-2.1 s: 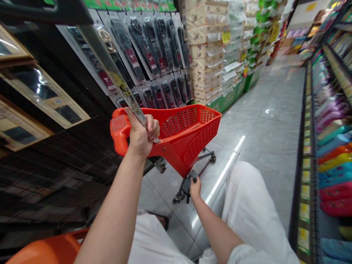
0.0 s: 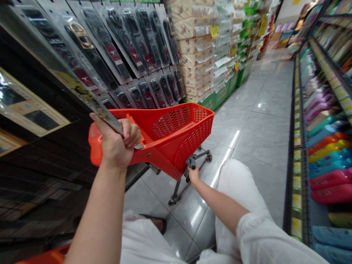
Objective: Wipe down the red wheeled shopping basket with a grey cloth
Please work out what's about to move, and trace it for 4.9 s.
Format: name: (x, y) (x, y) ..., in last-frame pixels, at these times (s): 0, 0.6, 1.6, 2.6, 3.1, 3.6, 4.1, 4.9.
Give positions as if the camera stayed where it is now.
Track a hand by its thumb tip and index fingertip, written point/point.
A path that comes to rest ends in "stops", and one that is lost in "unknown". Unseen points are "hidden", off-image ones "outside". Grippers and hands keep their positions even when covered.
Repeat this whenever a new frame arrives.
grey cloth: (190, 164) (185, 168) (187, 168) (177, 152) (194, 133) (181, 154) (172, 163) (184, 162)
left hand: (95, 105)/(123, 139) (102, 102)/(128, 135) (104, 101)/(131, 134) (101, 101)/(130, 134) (101, 102)/(129, 134) (101, 101)/(129, 135) (96, 103)/(126, 134) (92, 105)/(124, 138)
right hand: (187, 166)/(187, 165) (183, 170)/(183, 167) (186, 166)/(186, 164) (172, 161)/(168, 152) (190, 140)/(191, 129) (181, 164)/(172, 158) (172, 168)/(167, 160) (186, 160)/(182, 155)

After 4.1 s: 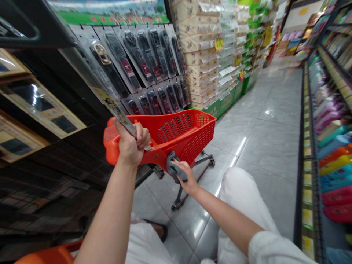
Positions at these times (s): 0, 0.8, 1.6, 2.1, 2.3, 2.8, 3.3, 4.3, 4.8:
grey cloth: (175, 167) (186, 167) (161, 155) (205, 134) (204, 137) (187, 159) (197, 150) (190, 144) (174, 156)
left hand: (113, 113)/(136, 139) (110, 115)/(133, 143) (107, 116)/(134, 143) (112, 115)/(136, 142) (114, 113)/(138, 141) (106, 114)/(136, 142) (109, 110)/(142, 138) (119, 110)/(141, 138) (121, 111)/(140, 138)
right hand: (175, 173)/(171, 164) (189, 165)/(185, 160) (157, 168)/(148, 156) (203, 143)/(201, 131) (201, 144)/(200, 133) (189, 166)/(181, 167) (195, 159)/(192, 147) (189, 152)/(186, 140) (173, 161)/(168, 152)

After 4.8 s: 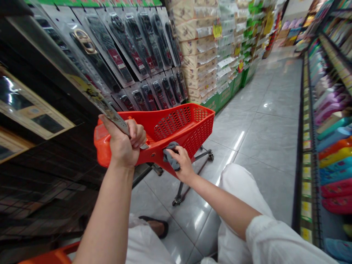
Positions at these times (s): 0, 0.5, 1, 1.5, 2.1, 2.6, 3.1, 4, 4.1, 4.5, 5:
red wheeled shopping basket: (168, 138) (168, 138) (166, 139) (168, 141) (169, 149) (161, 145) (160, 167) (150, 176) (153, 176) (159, 171) (163, 156)
grey cloth: (172, 155) (188, 144) (187, 153) (177, 151) (190, 144) (168, 158) (116, 94) hidden hidden (71, 18) (177, 151)
left hand: (103, 108)/(130, 138) (104, 107)/(134, 137) (105, 107)/(136, 136) (111, 116)/(147, 146) (131, 116)/(166, 135) (108, 114)/(150, 124) (95, 117)/(148, 121) (82, 122)/(150, 129) (83, 122)/(152, 129) (93, 119)/(151, 133) (105, 112)/(159, 124)
right hand: (170, 160)/(165, 151) (190, 147)/(184, 141) (188, 151)/(185, 145) (172, 161)/(161, 149) (185, 155)/(179, 140) (163, 162)/(152, 152) (116, 98)/(70, 58) unknown

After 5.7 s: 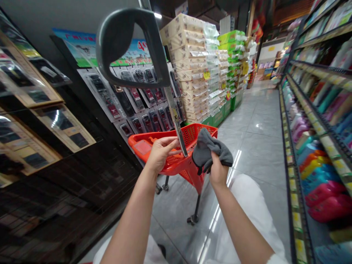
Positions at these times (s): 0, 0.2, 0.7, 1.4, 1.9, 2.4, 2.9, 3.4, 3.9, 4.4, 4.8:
red wheeled shopping basket: (179, 154) (182, 153) (187, 147) (183, 145) (179, 144) (178, 148) (177, 148) (186, 148) (184, 147) (185, 147) (188, 146)
grey cloth: (209, 151) (206, 156) (194, 165) (195, 157) (195, 152) (197, 153) (202, 155) (228, 135) (208, 145) (194, 151) (230, 133)
left hand: (180, 141)/(181, 139) (187, 140)/(186, 137) (194, 136)/(192, 135) (198, 130)/(194, 130) (152, 135)/(155, 135) (152, 138)/(156, 137) (161, 140)/(162, 138) (161, 142)/(160, 149) (164, 141)/(161, 150) (167, 141)/(164, 152) (166, 141)/(165, 149)
right hand: (213, 149)/(212, 139) (202, 161)/(203, 148) (192, 164)/(194, 151) (192, 159)/(196, 146) (188, 158)/(190, 145) (192, 157)/(190, 148) (198, 155)/(197, 151) (223, 132)/(222, 133) (203, 148)/(203, 140) (193, 154)/(191, 145) (225, 131)/(222, 129)

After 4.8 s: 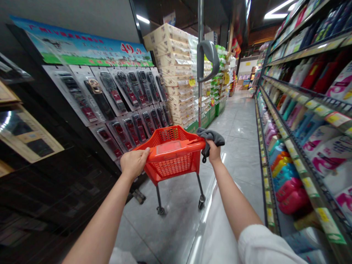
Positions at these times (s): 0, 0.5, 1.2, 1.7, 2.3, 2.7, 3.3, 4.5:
red wheeled shopping basket: (172, 153) (171, 153) (168, 153) (169, 152) (169, 153) (166, 155) (162, 156) (170, 156)
grey cloth: (211, 139) (205, 141) (171, 157) (174, 157) (168, 163) (175, 154) (187, 158) (183, 152)
left hand: (148, 149)/(147, 157) (147, 147)/(145, 157) (150, 147)/(151, 158) (162, 148)/(160, 160) (150, 150)/(155, 160) (149, 150)/(162, 158) (163, 151)/(179, 151) (174, 163)/(174, 153)
right hand: (206, 138)/(203, 135) (201, 140)/(201, 138) (170, 160)/(166, 150) (172, 161)/(168, 151) (163, 166)/(161, 158) (174, 152)/(174, 145) (183, 158)/(182, 153) (184, 151)/(183, 150)

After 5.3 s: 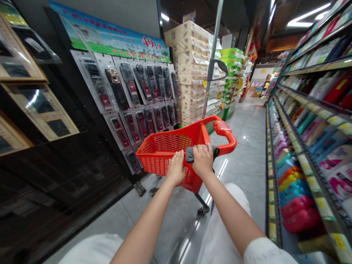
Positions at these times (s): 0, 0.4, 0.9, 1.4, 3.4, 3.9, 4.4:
red wheeled shopping basket: (176, 154) (176, 157) (173, 160) (174, 163) (170, 195) (168, 188) (166, 182)
grey cloth: (195, 154) (226, 147) (186, 165) (231, 134) (192, 147) (193, 149) (182, 123)
left hand: (183, 168)/(183, 151) (185, 168)/(188, 155) (176, 167)/(172, 167) (183, 173)/(181, 171) unknown
right hand: (194, 154)/(193, 149) (223, 149)/(224, 142) (186, 166)/(182, 157) (231, 137)/(229, 130) (199, 152)/(191, 142) (195, 152)/(188, 146) (188, 126)/(183, 117)

